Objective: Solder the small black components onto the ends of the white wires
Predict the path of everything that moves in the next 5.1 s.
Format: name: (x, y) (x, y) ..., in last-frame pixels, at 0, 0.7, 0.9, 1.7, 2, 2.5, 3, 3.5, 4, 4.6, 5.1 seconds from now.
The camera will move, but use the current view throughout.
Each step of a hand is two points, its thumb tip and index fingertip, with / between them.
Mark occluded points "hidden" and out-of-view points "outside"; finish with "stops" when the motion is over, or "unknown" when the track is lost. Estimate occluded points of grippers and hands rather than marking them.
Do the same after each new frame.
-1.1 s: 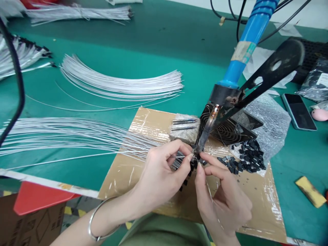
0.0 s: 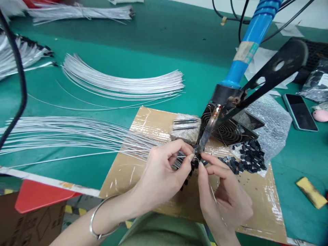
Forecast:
thin silver solder wire: (214, 196) (221, 194) (224, 196) (222, 198) (221, 198) (220, 197) (219, 197) (220, 197) (220, 197) (216, 195) (244, 192)
left hand: (189, 156)/(191, 162) (188, 158)/(190, 164) (188, 158)/(190, 163) (190, 156)/(191, 162) (189, 155)/(190, 163) (188, 156)/(190, 163) (189, 157)/(191, 163) (189, 157)/(191, 162) (189, 158)/(191, 163) (184, 157)/(187, 164) (150, 109)/(146, 109)
right hand: (199, 167)/(201, 171) (225, 172)/(223, 164) (222, 172)/(221, 165) (206, 171)/(207, 182) (206, 171)/(206, 182) (205, 171)/(206, 182) (203, 169)/(205, 179) (204, 169)/(205, 179) (205, 169)/(204, 179) (202, 169)/(202, 180) (232, 172)/(235, 183)

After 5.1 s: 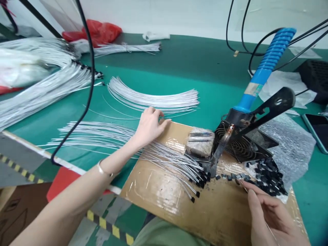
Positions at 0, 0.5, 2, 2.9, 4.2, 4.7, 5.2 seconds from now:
thin silver solder wire: (260, 215) (260, 219) (228, 225) (246, 212) hidden hidden hidden
pair of white wires: (134, 118) (140, 118) (143, 161) (149, 151) (146, 153) (147, 155) (145, 157)
left hand: (169, 121)/(166, 121) (188, 116)/(186, 109) (183, 189)/(180, 200) (198, 196)/(197, 204) (205, 196)/(205, 203) (201, 201)/(204, 205) (203, 194)/(200, 204)
right hand: (246, 191)/(250, 203) (244, 189)/(245, 198) (206, 204)/(206, 218) (273, 213)/(237, 218) unknown

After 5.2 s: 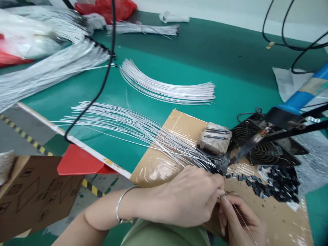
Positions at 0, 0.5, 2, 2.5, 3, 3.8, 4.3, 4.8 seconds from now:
thin silver solder wire: hidden (243, 216) (246, 211) (244, 209) (249, 211) (252, 214) (253, 214) (249, 214)
pair of white wires: (160, 146) (153, 147) (152, 148) (151, 149) (152, 148) (151, 152) stops
left hand: (216, 190)/(212, 199) (218, 185)/(210, 193) (219, 180)/(210, 186) (216, 180)/(208, 184) (215, 181)/(208, 188) (212, 177)/(210, 186) (215, 175)/(211, 183) (215, 176)/(214, 186)

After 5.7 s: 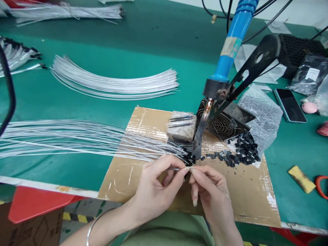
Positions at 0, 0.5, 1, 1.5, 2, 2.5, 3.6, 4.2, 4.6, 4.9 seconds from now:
thin silver solder wire: (218, 187) (220, 187) (219, 192) (221, 195) (226, 192) (229, 186) (215, 184) (217, 187) (217, 183) (218, 180)
pair of white wires: (96, 152) (97, 153) (96, 160) (94, 158) (95, 156) (100, 154) (101, 149) (100, 146) stops
small black component: (203, 158) (203, 158) (203, 158) (203, 163) (207, 166) (203, 164) (192, 159) (192, 153) (192, 150) (193, 150)
left hand: (184, 167)/(184, 177) (183, 167)/(184, 176) (184, 164)/(185, 171) (182, 163)/(183, 169) (183, 162)/(183, 169) (184, 162)/(184, 167) (188, 159)/(186, 165) (187, 152)/(186, 158) (188, 150)/(187, 157) (188, 148)/(188, 154)
right hand: (193, 169)/(189, 174) (194, 170)/(188, 171) (198, 166)/(193, 164) (205, 163)/(203, 162) (209, 166)/(207, 167) (204, 162)/(202, 160) (212, 168)/(207, 161) (204, 166)/(205, 178) (204, 162)/(206, 173) (205, 161)/(207, 173)

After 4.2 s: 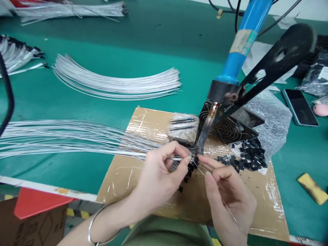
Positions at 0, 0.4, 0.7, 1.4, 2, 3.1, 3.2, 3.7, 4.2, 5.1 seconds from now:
thin silver solder wire: (220, 198) (221, 193) (222, 191) (222, 191) (221, 194) (220, 196) stops
pair of white wires: (96, 151) (97, 150) (97, 149) (95, 150) (93, 150) (91, 150) (90, 150) stops
right hand: (206, 173)/(208, 187) (207, 168)/(209, 182) (208, 167)/(210, 181) (208, 167)/(210, 181) (206, 169)/(208, 181) (204, 170)/(205, 180) stops

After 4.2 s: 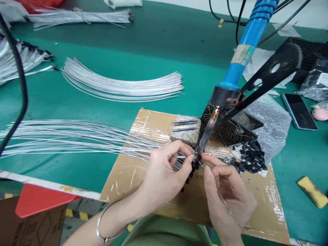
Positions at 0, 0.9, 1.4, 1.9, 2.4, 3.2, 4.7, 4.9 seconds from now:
thin silver solder wire: (220, 195) (220, 194) (218, 195) (217, 194) (217, 194) (217, 194) (262, 192) (259, 190)
left hand: (191, 155)/(191, 162) (191, 156)/(192, 164) (190, 156)/(191, 163) (190, 156)/(192, 164) (190, 156)/(192, 163) (189, 157)/(193, 164) (157, 125)/(160, 127) (156, 104)/(154, 103)
right hand: (206, 169)/(205, 178) (205, 170)/(205, 179) (203, 169)/(203, 177) (203, 171)/(203, 177) (202, 169)/(203, 175) (202, 168)/(202, 173) (249, 166)/(254, 175) (247, 166)/(250, 173)

